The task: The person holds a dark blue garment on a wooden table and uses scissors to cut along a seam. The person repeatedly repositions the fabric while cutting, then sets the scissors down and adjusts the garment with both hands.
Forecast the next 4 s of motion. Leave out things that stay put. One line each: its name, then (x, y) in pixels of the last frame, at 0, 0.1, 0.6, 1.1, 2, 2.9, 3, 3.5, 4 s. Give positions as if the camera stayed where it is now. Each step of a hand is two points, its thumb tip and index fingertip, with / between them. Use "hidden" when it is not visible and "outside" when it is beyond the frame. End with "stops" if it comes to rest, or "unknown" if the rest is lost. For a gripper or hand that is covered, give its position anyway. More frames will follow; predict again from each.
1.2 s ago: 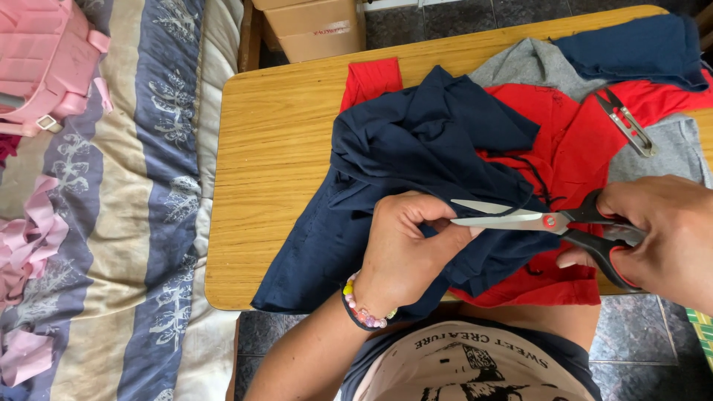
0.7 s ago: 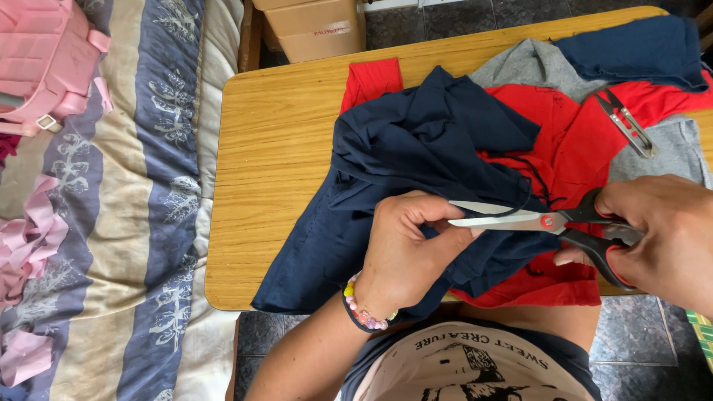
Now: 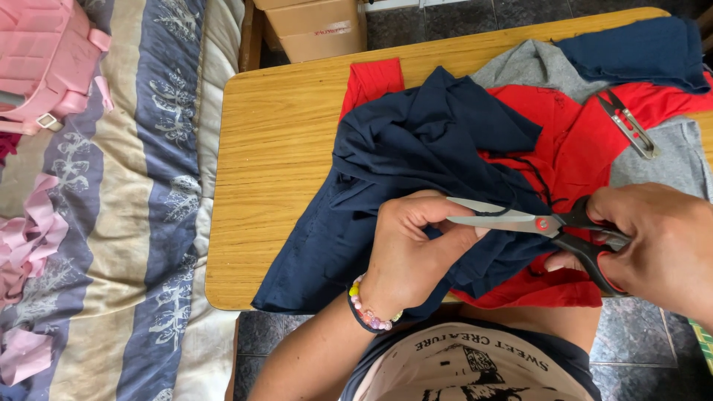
dark blue garment: (410, 173) (409, 173) (409, 173) (433, 192) (440, 195) (461, 179) (411, 171) (409, 152) (443, 187)
large scissors with red and black handles: (548, 225) (546, 223) (537, 223) (605, 112) (597, 123) stops
left hand: (485, 225)/(487, 221) (484, 223)/(486, 219) (484, 224)/(486, 218) (422, 178)/(415, 200) (444, 162)/(431, 175) (477, 193)/(479, 151) (500, 185)/(523, 171) (479, 179)/(507, 162) (386, 137)/(398, 98)
right hand: (546, 271)/(602, 240) (549, 272)/(594, 233) (539, 271)/(592, 237) (599, 181)/(651, 175) (507, 254)/(485, 254) (588, 204)/(603, 189) (535, 208)/(548, 195) (570, 182)/(574, 188) (651, 178)/(655, 164)

